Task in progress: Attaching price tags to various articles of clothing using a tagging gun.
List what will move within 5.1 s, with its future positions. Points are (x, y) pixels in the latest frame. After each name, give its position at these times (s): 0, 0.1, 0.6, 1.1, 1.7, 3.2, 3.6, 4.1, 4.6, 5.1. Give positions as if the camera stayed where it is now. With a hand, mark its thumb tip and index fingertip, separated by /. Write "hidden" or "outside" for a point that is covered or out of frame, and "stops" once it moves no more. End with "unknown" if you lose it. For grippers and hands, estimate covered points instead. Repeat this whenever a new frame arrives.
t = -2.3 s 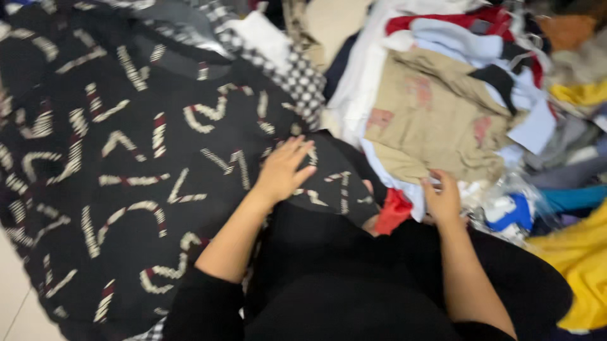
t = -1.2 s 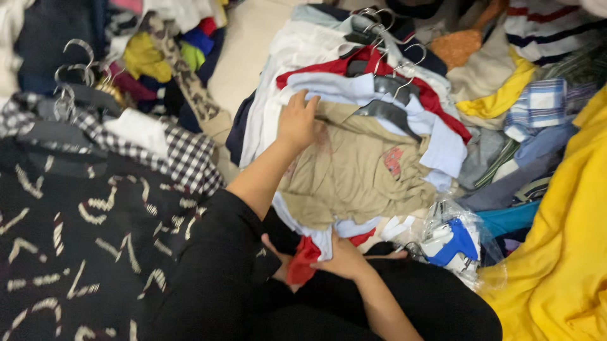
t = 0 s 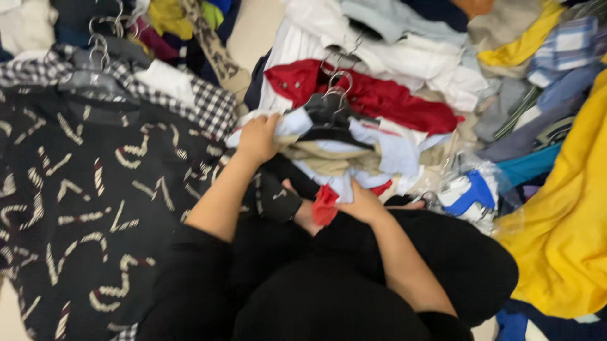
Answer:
khaki top on black hanger: (327, 156) (329, 153) (338, 157) (331, 151) (373, 149) (324, 164) (329, 162) (327, 161) (339, 159) (333, 159)
light blue shirt on hanger: (365, 133) (364, 130) (342, 115) stops
blue tagging gun: (471, 193) (471, 193) (471, 193) (471, 193) (471, 193) (471, 193) (471, 193) (471, 193) (469, 186) (490, 194)
left hand: (276, 145)/(279, 122) (278, 141)/(282, 120) (300, 153)/(295, 143) (292, 144)/(290, 136) (232, 142)/(233, 127) (300, 189)/(299, 179) (299, 190)/(299, 181) (307, 183)/(303, 180) (306, 180)/(302, 183) (308, 176)/(305, 179)
right hand: (332, 210)/(348, 178) (335, 210)/(351, 177) (331, 219)/(336, 195) (338, 205)/(350, 207) (353, 196)/(357, 197) (324, 202)/(323, 196) (307, 205)/(300, 191) (462, 183)/(465, 174) (456, 196)/(495, 191) (488, 195)/(507, 193)

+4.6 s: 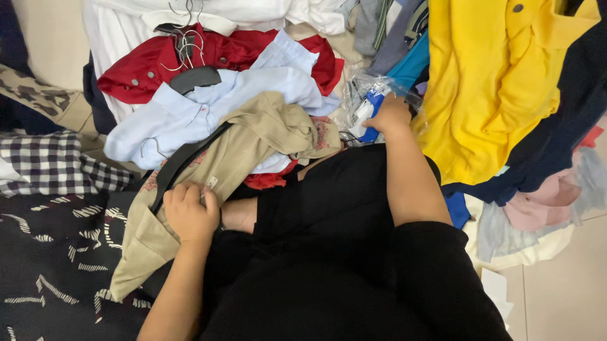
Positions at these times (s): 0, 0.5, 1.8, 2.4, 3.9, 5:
blue tagging gun: (370, 112) (390, 110) (315, 124) stops
right hand: (362, 129)/(393, 106) (387, 115)/(402, 104) (399, 109)/(398, 105) (405, 115)/(409, 118) (376, 128)/(385, 128) (377, 124)/(387, 123)

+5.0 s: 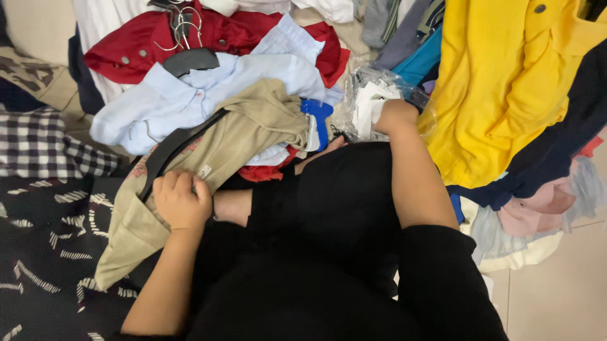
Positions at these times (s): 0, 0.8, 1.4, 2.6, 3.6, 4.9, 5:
khaki top on black hanger: (226, 142) (203, 162) (192, 162) (199, 167) (188, 171) (171, 180) (168, 183)
blue tagging gun: (318, 118) (318, 118) (318, 118) (322, 161) (249, 188) (229, 203) (228, 204)
black-and-white striped tag: hidden (286, 155) (205, 204) (204, 205) (203, 208) (186, 221) (183, 224)
left hand: (197, 182)/(196, 185) (192, 197)/(193, 187) (194, 198)/(194, 192) (197, 200)/(192, 187) (198, 205)/(192, 194) (191, 213)/(179, 219) (188, 215)/(176, 221)
right hand: (380, 120)/(389, 120) (307, 155)/(309, 146) (226, 166)/(231, 152) (305, 173)/(321, 159) (253, 202)/(265, 185) (238, 202)/(230, 199) (240, 202)/(230, 200)

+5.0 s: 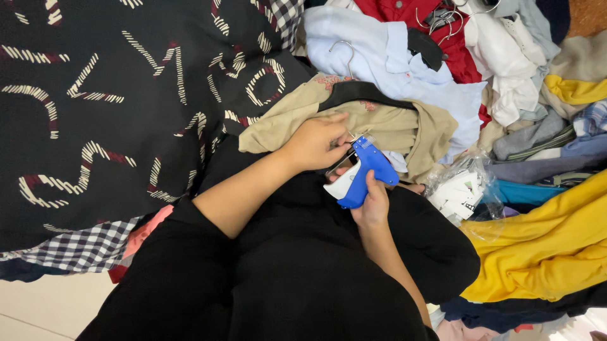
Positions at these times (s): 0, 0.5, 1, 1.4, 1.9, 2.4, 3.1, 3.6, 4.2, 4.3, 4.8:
khaki top on black hanger: (372, 119) (372, 119) (373, 118) (374, 121) (382, 120) (386, 116) (393, 125) (446, 158) (488, 126) (529, 133) (528, 140)
blue tagging gun: (366, 169) (366, 164) (366, 165) (387, 185) (483, 174) (477, 175) (470, 181) stops
black-and-white striped tag: (341, 155) (341, 156) (340, 157) (354, 142) (348, 133) (352, 139) (367, 129) (406, 134) (457, 140) (483, 176) (513, 103)
left hand: (352, 153)/(342, 149) (351, 153)/(340, 147) (353, 152)/(348, 142) (353, 139)/(359, 132) (358, 136)/(362, 130) (352, 136)/(362, 127) (333, 88)/(335, 88) (361, 79)/(376, 78) (375, 92)/(371, 1) (395, 137)/(403, 78) (441, 190)/(449, 160)
right hand: (374, 175)/(356, 164) (373, 168)/(349, 166) (372, 165)/(347, 170) (387, 184)/(372, 184) (481, 182)/(477, 179) (466, 188)/(470, 190) (463, 195)/(462, 198) (532, 221)/(572, 211) (570, 266)/(588, 263) (589, 286)/(606, 280) (568, 267)/(582, 259)

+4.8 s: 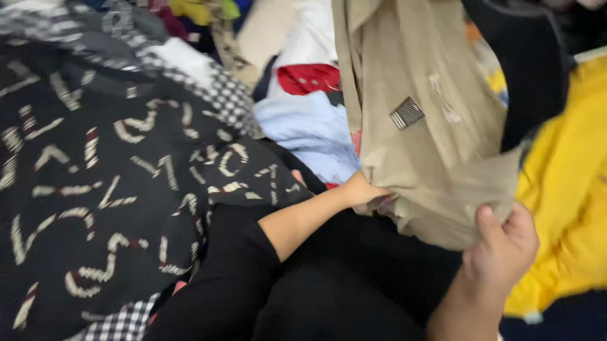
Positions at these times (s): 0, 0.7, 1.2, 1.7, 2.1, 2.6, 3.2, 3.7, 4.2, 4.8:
khaki top on black hanger: (427, 133) (77, 139) (97, 101) stops
light blue shirt on hanger: (308, 133) (308, 133) (308, 133) (308, 133) (308, 133) (329, 114) (325, 115) (346, 173) (341, 182) (342, 176)
black-and-white striped tag: (407, 114) (69, 86) (123, 68) stops
left hand: (393, 195)/(392, 170) (64, 220)/outside (250, 206)/(248, 181) (21, 167)/outside (278, 161)/(271, 141) (288, 158)/(284, 150) (309, 206)/(307, 200) (304, 214)/(310, 205) (301, 218)/(306, 213) (311, 201)/(298, 190)
right hand: (483, 209)/(495, 201) (158, 106)/(162, 103) (316, 123)/(321, 118) (372, 180)/(371, 176) (376, 158)/(381, 156) (367, 152)/(373, 148) (391, 212)/(397, 201) (352, 228)/(357, 217) (319, 228)/(319, 227) (324, 226)/(323, 229)

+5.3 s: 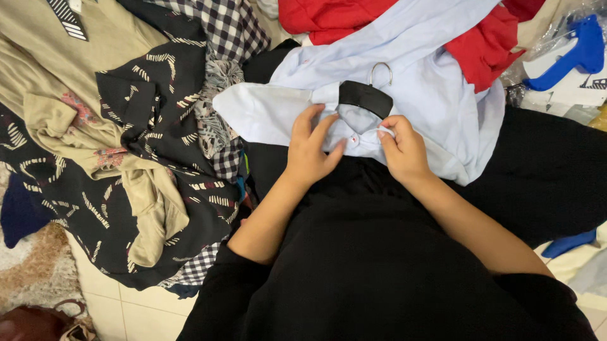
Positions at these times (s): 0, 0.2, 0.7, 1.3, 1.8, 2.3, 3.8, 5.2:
light blue shirt on hanger: (379, 99) (378, 100) (379, 99) (384, 95) (381, 97) (382, 96) (364, 100) (366, 96)
left hand: (344, 144)/(337, 123) (335, 134)/(338, 132) (325, 128)/(316, 119) (317, 123)/(311, 121) (292, 112)/(290, 111) (310, 123)/(310, 119) (301, 128)/(286, 114) (306, 127)/(291, 112)
right hand: (386, 137)/(386, 132) (386, 138)/(386, 133) (374, 151)/(370, 146) (365, 166)/(361, 162) (357, 175)/(351, 172) (352, 178)/(347, 176) (595, 90)/(589, 92) (540, 53)/(550, 49)

